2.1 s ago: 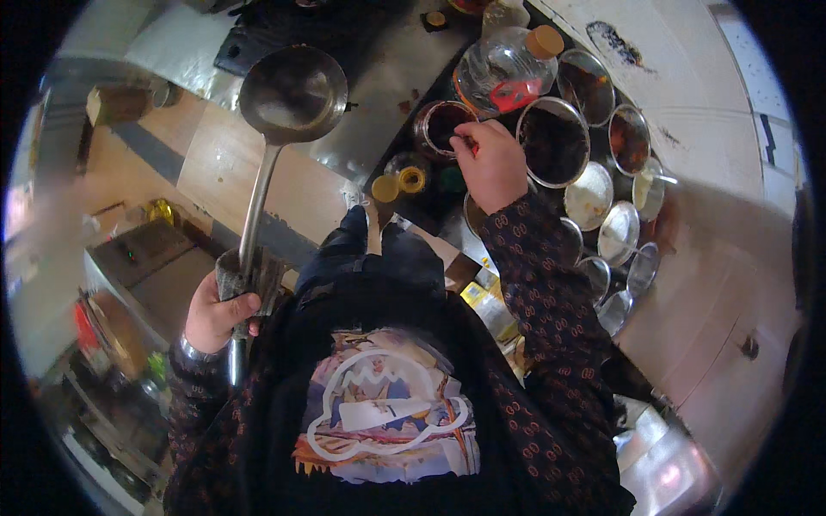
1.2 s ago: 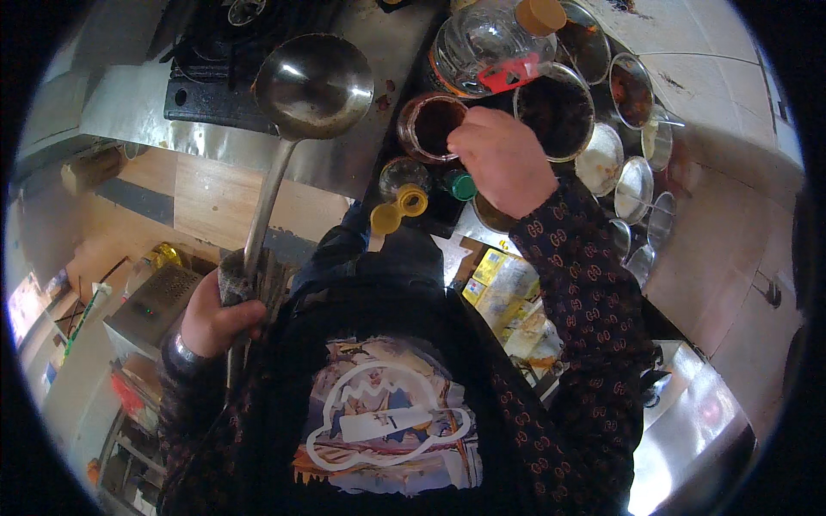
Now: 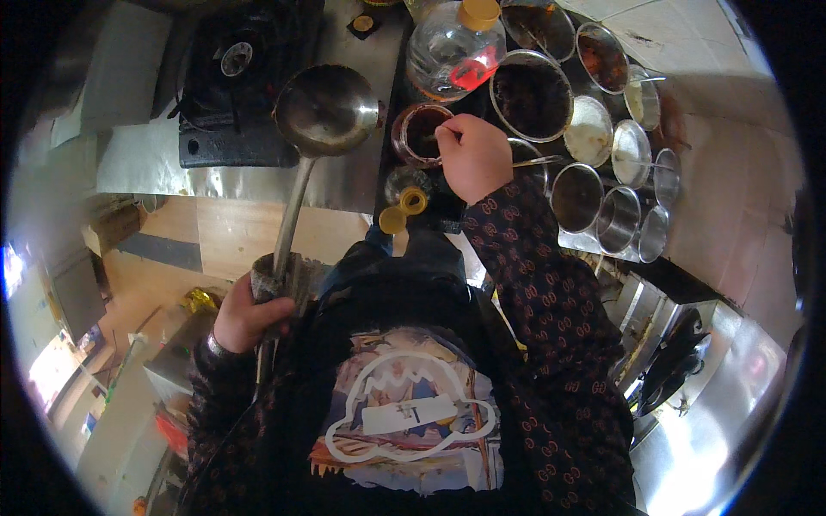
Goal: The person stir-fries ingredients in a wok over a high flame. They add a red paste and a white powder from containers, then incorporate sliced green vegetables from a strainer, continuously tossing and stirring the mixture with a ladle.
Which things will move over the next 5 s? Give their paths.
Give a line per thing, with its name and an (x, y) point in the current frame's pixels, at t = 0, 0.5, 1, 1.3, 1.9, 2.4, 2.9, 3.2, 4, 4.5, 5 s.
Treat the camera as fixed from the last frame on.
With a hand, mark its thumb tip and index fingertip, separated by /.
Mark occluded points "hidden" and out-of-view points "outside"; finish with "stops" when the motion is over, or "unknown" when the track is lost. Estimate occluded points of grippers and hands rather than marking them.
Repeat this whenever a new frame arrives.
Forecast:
long steel ladle: (306, 165) (314, 155) (339, 165) (341, 169) (306, 157) (294, 160) (302, 164) (301, 161) (304, 156) (312, 154) (309, 162)
grey folded cloth: (284, 277) (286, 268) (301, 279) (302, 280) (282, 268) (272, 267) (278, 266) (277, 262) (278, 259) (282, 259) (283, 267)
paste-stained metal spoon: (432, 137) (478, 142) (463, 134) (470, 140) (478, 136) (469, 144) hidden hidden (434, 138) (473, 150) (466, 149)
left hand: (286, 303)/(294, 272) (290, 295)/(295, 266) (298, 304)/(312, 288) (304, 306)/(315, 297) (278, 285)/(291, 277) (271, 286)/(285, 269) (280, 283)/(288, 275) (277, 277)/(286, 269) (272, 276)/(284, 268) (280, 278)/(285, 271) (282, 287)/(289, 280)
right hand: (442, 129)/(448, 133) (518, 145)/(513, 148) (500, 162)/(503, 151) (507, 173)/(508, 163) (507, 154)/(514, 150) (506, 172)/(509, 169) (444, 135)/(449, 136) (445, 134)/(451, 136) (447, 129)/(451, 133) (518, 165)/(516, 166) (440, 142)/(436, 139)

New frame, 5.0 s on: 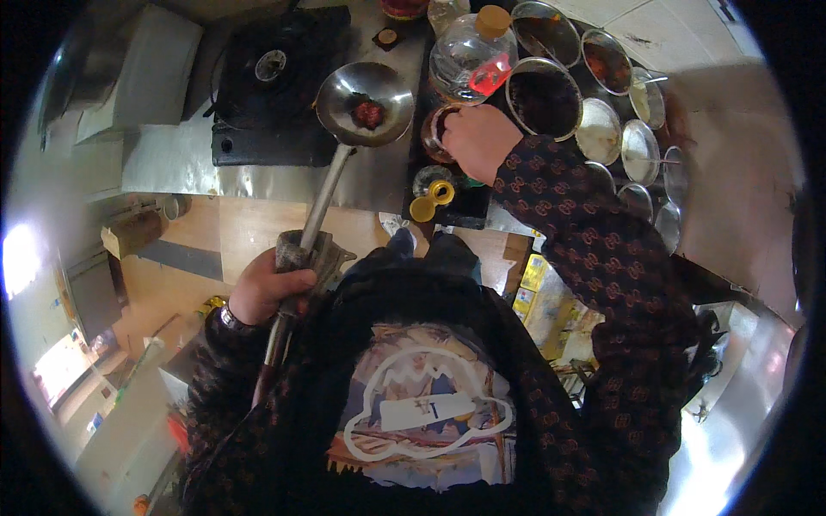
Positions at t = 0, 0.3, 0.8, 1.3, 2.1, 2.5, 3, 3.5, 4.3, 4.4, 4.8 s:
long steel ladle: (339, 157) (338, 163) (342, 152) (345, 147) (344, 151) (350, 149) (351, 152) (351, 152) (368, 161) (369, 167) (362, 173)
grey folded cloth: (312, 255) (313, 260) (313, 249) (312, 246) (313, 247) (315, 247) (317, 250) (316, 249) (329, 271) (329, 275) (328, 278)
paste-stained metal spoon: (484, 149) (480, 149) (474, 148) (475, 139) (478, 147) (490, 151) (484, 147) (478, 144) (486, 141) (489, 143) (492, 120)
left hand: (311, 273)/(317, 270) (313, 276)/(320, 269) (312, 263)/(320, 251) (310, 262)/(320, 246) (312, 264)/(319, 258) (314, 263)/(319, 259) (315, 264)/(322, 259) (314, 266)/(320, 260) (327, 297)/(336, 285) (329, 303)/(340, 290) (329, 307)/(346, 289)
right hand: (459, 144)/(456, 141) (474, 137)/(477, 139) (502, 148)/(500, 151) (494, 138)/(496, 144) (512, 153)/(508, 160) (524, 163)/(523, 165) (474, 124)/(478, 128) (503, 152)/(499, 155) (520, 174)/(521, 166) (525, 174)/(526, 167) (537, 168)/(538, 160)

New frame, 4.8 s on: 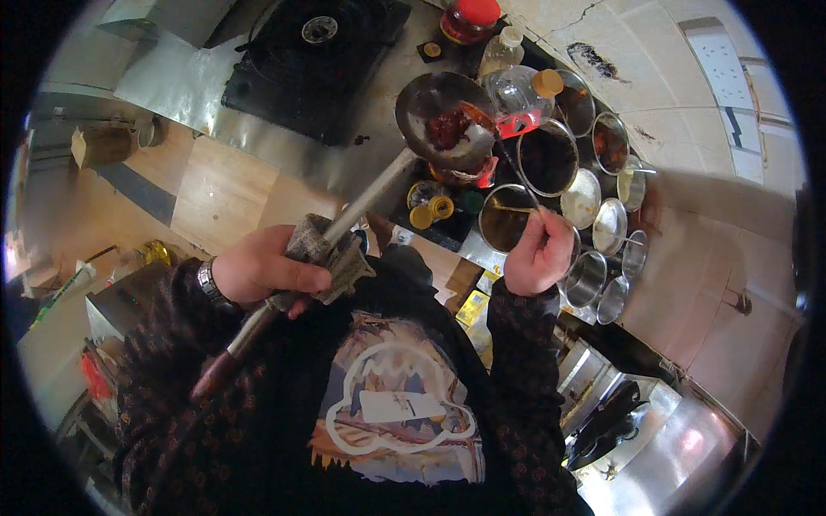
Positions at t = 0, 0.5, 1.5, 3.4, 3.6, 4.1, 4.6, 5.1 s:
long steel ladle: (399, 165) (366, 136) (315, 138) (322, 99) (314, 110) (322, 119) (335, 120) (348, 126)
grey folded cloth: (330, 254) (306, 242) (298, 239) (282, 195) (260, 201) (262, 201) (276, 204) (279, 206)
paste-stained metal spoon: (510, 161) (531, 180) (476, 171) (490, 153) (484, 153) (471, 153) (459, 154) (489, 165)
left hand: (330, 282)/(339, 270) (300, 278)/(310, 240) (302, 256)/(300, 237) (267, 220)/(285, 189) (258, 230)/(271, 198) (267, 228)/(278, 208) (274, 230)/(287, 207) (280, 237)/(292, 214)
right hand: (533, 214)/(538, 208) (564, 221)/(569, 209) (489, 173)/(484, 165) (506, 181)/(508, 164) (465, 164)/(468, 154) (460, 161)/(461, 150) (478, 161)/(479, 156) (535, 195)/(537, 187)

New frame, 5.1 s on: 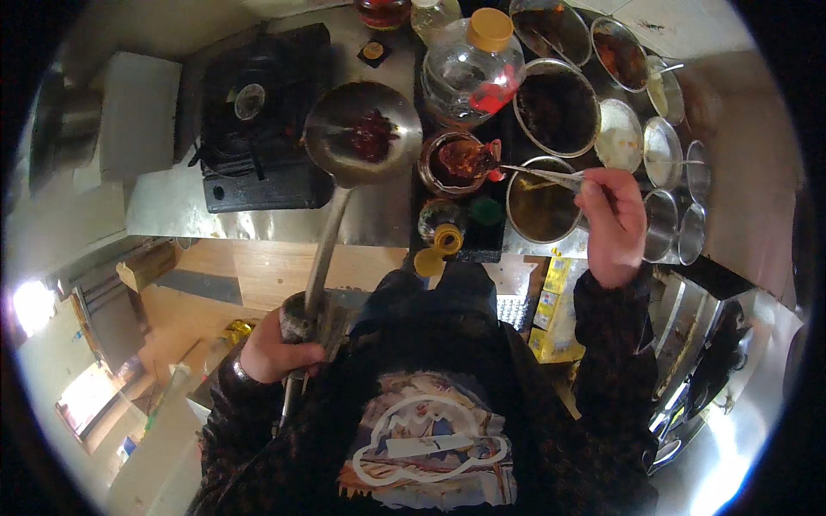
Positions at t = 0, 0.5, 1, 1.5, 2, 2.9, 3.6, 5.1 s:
long steel ladle: (341, 199) (364, 228) (327, 243) (437, 281) (680, 444) (706, 383) (730, 367) (723, 354)
grey folded cloth: (312, 317) (329, 351) (311, 351) (363, 397) (641, 426) (678, 368) (717, 330) hidden
paste-stained metal spoon: (519, 169) (497, 177) (519, 165) hidden hidden hidden hidden hidden
black wok: (714, 351) (714, 351) (714, 351) (714, 351) (714, 351) (725, 353) (748, 336) (753, 348)
left hand: (323, 353)/(331, 312) (321, 389)/(344, 340) (305, 379)/(323, 351) (367, 433)/(379, 391) (654, 422)/(641, 420) (687, 362)/(682, 366) (720, 329)/(716, 332) (582, 249)/(568, 239)
right hand: (586, 186)/(585, 175) (554, 223)/(555, 212) (576, 225)/(577, 215) (534, 297)/(553, 268) (602, 477)/(609, 463) (667, 423)/(679, 413) (708, 396)/(716, 384) (701, 387)/(710, 374)

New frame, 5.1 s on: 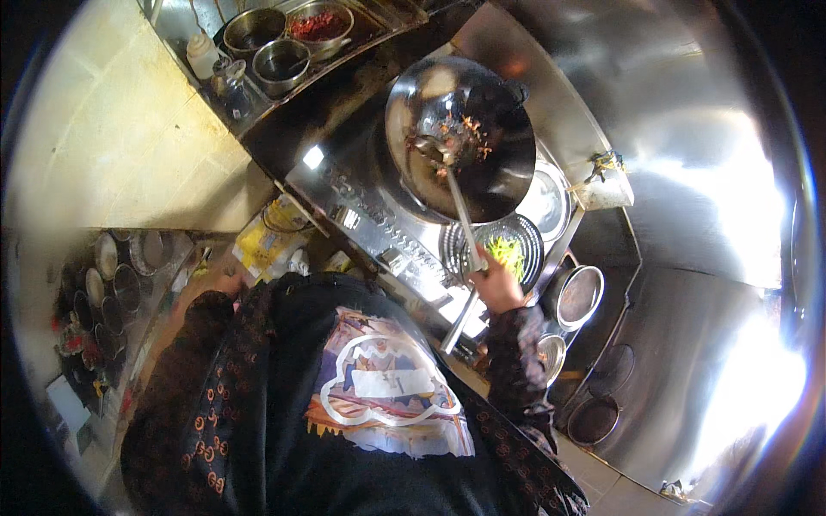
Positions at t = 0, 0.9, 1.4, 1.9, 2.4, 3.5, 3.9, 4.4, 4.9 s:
long steel ladle: (457, 196) (459, 186) (477, 189) (483, 181) (458, 186) (430, 202) (423, 203) (426, 217) (435, 254)
grey folded cloth: hidden hidden hidden hidden hidden hidden (349, 215) (388, 217) (320, 276)
black wok: (461, 139) (461, 139) (461, 139) (461, 139) (461, 139) (461, 139) (461, 139) (439, 154) (396, 201)
left hand: (239, 280)/(233, 281) (238, 290)/(233, 292) (239, 289)/(233, 287) (238, 271)/(234, 268) (227, 292)/(223, 289) (228, 277)/(225, 274) (355, 193)/(356, 214) (391, 211)/(391, 223) (327, 267)/(329, 274)
right hand: (464, 260)/(469, 232) (467, 252)/(474, 231) (477, 251)/(482, 230) (467, 242)/(477, 222) (451, 253)/(462, 232) (439, 276)/(449, 251) (426, 269)/(438, 248) (423, 289)/(438, 266) (436, 338)/(449, 316)

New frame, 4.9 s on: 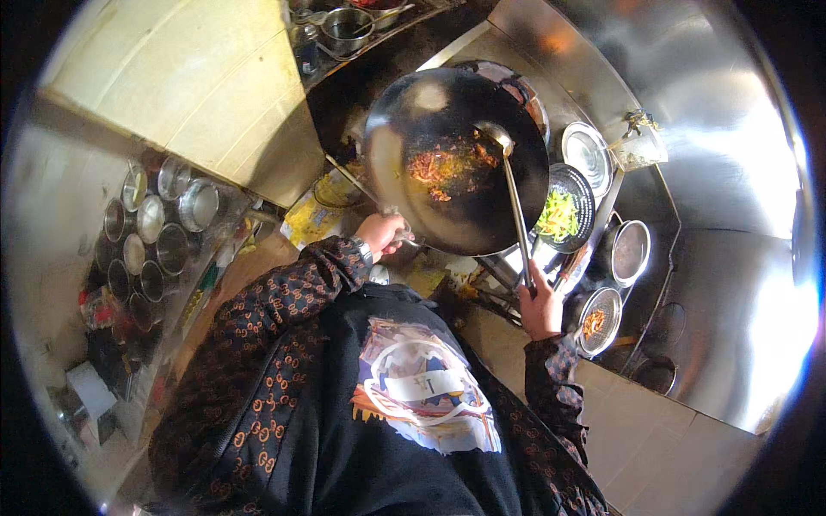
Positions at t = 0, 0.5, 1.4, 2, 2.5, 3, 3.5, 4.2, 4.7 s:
long steel ladle: (514, 196) (359, 212) (130, 277) (133, 260) (138, 249) (133, 253) (136, 240) (126, 240) (118, 287)
grey folded cloth: (398, 230) (353, 243) (142, 322) (138, 301) (143, 289) (138, 292) (139, 281) (130, 275) (130, 320)
black wok: (456, 161) (510, 120) stops
small metal seasoning spoon: hidden hidden (176, 183) (186, 190) (166, 177) (190, 184) (158, 164) (153, 165) (166, 216)
left hand: (404, 219)/(407, 227) (346, 261)/(346, 260) (147, 328)/(149, 324) (140, 305)/(146, 302) (143, 293)/(149, 293) (140, 293)/(145, 295) (142, 284)/(146, 285) (132, 278)/(136, 286) (132, 320)/(138, 322)
right hand: (524, 283)/(533, 260) (308, 300)/(304, 287) (173, 183)/(178, 177) (187, 178)/(191, 183) (170, 165)/(174, 169) (190, 172)/(192, 178) (158, 162)/(162, 160) (155, 161)/(157, 163) (165, 209)/(170, 211)

